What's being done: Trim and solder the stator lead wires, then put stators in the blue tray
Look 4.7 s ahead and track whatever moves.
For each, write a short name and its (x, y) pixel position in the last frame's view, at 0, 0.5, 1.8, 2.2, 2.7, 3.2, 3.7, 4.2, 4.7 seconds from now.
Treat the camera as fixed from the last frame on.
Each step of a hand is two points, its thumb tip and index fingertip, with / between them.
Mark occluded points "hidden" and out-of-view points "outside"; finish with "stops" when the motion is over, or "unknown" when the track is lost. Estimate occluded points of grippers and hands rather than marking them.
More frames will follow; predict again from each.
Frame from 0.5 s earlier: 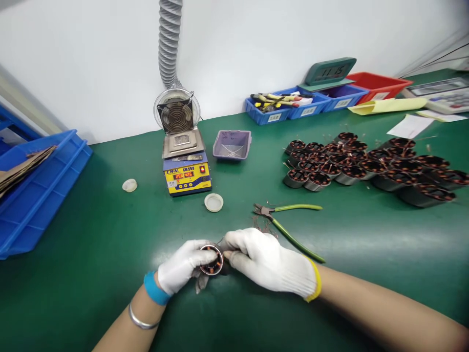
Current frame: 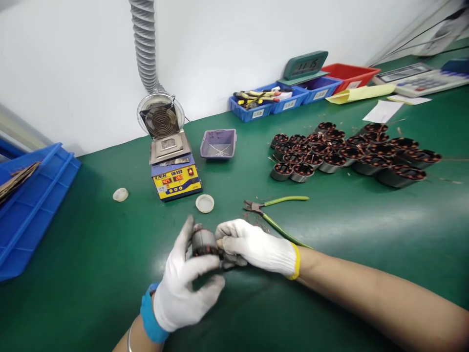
copper-wound stator: (205, 245) (206, 248) (208, 264) (200, 243) (197, 249) (199, 249) (191, 248) (195, 250) (203, 240)
left hand: (210, 277)/(217, 267) (197, 237)/(209, 242) (192, 264)/(189, 272) (194, 251)/(194, 248) (204, 252)/(197, 236) (201, 248)/(186, 221) (204, 247)/(176, 218) (207, 249)/(181, 219) (210, 250)/(187, 223)
right hand: (220, 248)/(222, 248) (222, 251)/(223, 254) (219, 253)/(222, 253) (220, 247)/(222, 251) (229, 233)/(229, 237) (201, 250)/(197, 237) (214, 224)/(214, 219) (210, 229)/(210, 227) (201, 245)/(200, 228)

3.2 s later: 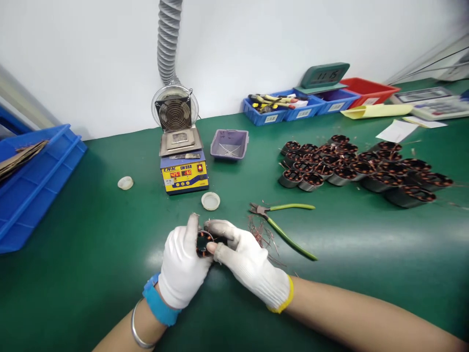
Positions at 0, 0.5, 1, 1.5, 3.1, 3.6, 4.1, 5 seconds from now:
copper-wound stator: (205, 243) (196, 241) (201, 244) (209, 235) outside hidden hidden hidden
copper-wound stator: (290, 179) (290, 179) (290, 179) (290, 179) hidden hidden (286, 180) (206, 251)
left hand: (206, 243)/(195, 214) (208, 242)/(183, 210) (212, 244)/(188, 212) (215, 245)/(194, 216) outside outside unknown
right hand: (208, 244)/(204, 231) (223, 220)/(222, 216) (218, 225)/(217, 223) (208, 240)/(206, 223) unknown

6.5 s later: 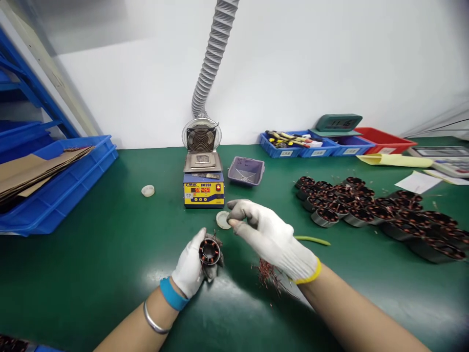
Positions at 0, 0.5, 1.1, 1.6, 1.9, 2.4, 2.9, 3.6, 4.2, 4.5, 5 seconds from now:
copper-wound stator: (210, 252) (204, 246) (215, 257) (209, 252) (219, 252) (219, 253) (217, 256) (211, 238) (207, 239) (225, 256) (217, 274)
left hand: (205, 226)/(219, 246) (193, 223)/(208, 238) (213, 231)/(216, 251) (205, 227)/(216, 252) (210, 236)/(214, 243) (208, 230)/(215, 244) (203, 228)/(206, 241) (225, 241)/(205, 235) (214, 236)/(202, 232) (196, 219)/(200, 242) (209, 228)/(215, 250)
right hand: (232, 224)/(233, 229) (220, 226)/(221, 230) (224, 227)/(221, 228) (224, 240)/(220, 243) (229, 236)/(227, 239) (231, 248)/(228, 250) (233, 250)/(232, 253) (229, 225)/(235, 229) (224, 226)/(222, 231) (231, 239)/(232, 246) (235, 261)/(231, 265)

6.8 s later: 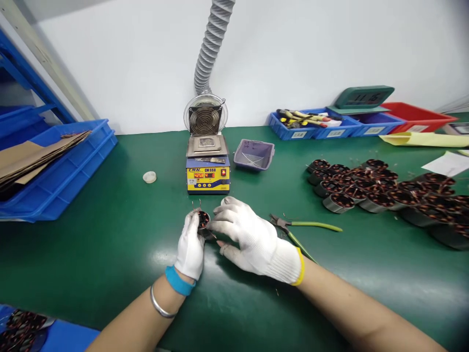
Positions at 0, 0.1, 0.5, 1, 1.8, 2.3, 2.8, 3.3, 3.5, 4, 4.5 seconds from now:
copper-wound stator: (202, 222) (203, 223) (207, 232) (216, 242) (216, 224) (247, 202) (249, 193) (241, 193) (252, 162) (211, 118) (212, 119)
right hand: (222, 242)/(208, 229) (221, 240)/(208, 228) (228, 223)/(223, 228) (236, 234)/(229, 238) (219, 234)/(211, 210) (246, 216)/(239, 197) (243, 203)/(245, 186) (241, 200)/(235, 197) (247, 172)/(237, 165) (208, 136)/(204, 133) (202, 129)/(212, 130)

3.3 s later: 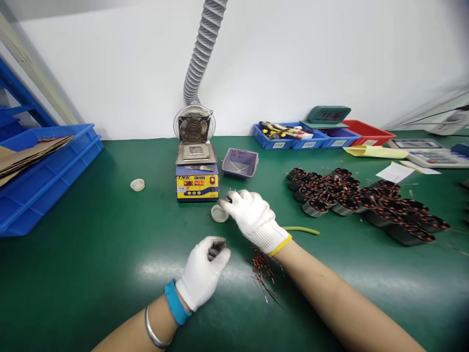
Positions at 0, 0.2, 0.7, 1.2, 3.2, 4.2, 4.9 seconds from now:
copper-wound stator: (229, 200) (238, 171) (200, 127) (200, 128) hidden hidden hidden
copper-wound stator: (314, 207) (314, 207) hidden hidden hidden (210, 253) (220, 245)
left hand: (228, 248)/(228, 244) (230, 254)/(229, 240) (232, 257)/(230, 239) (233, 258)/(232, 241) outside (207, 229)/(213, 245) (212, 229)/(227, 240)
right hand: (229, 207)/(223, 204) (234, 180)/(224, 173) (197, 144)/(193, 142) (191, 138)/(201, 139) unknown

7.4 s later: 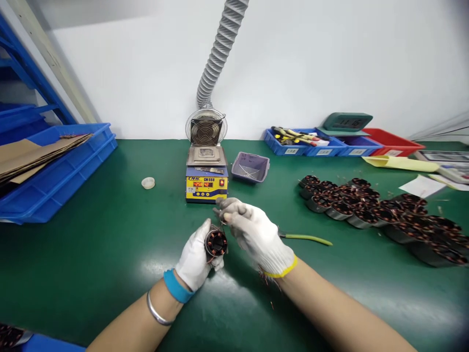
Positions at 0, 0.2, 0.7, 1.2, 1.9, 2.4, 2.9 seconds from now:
copper-wound stator: (216, 243) (210, 241) (205, 238) (211, 244) (201, 230) (220, 244) (227, 236)
left hand: (209, 218)/(216, 238) (201, 218)/(209, 235) (197, 218)/(206, 235) (205, 220)/(212, 239) (193, 220)/(197, 224) (213, 227)/(217, 236) (224, 235)/(222, 231)
right hand: (230, 211)/(235, 215) (234, 206)/(236, 206) (253, 197)/(253, 198) (230, 210)/(228, 209) (216, 232)/(213, 236) (231, 232)/(234, 237) (235, 233)/(239, 241)

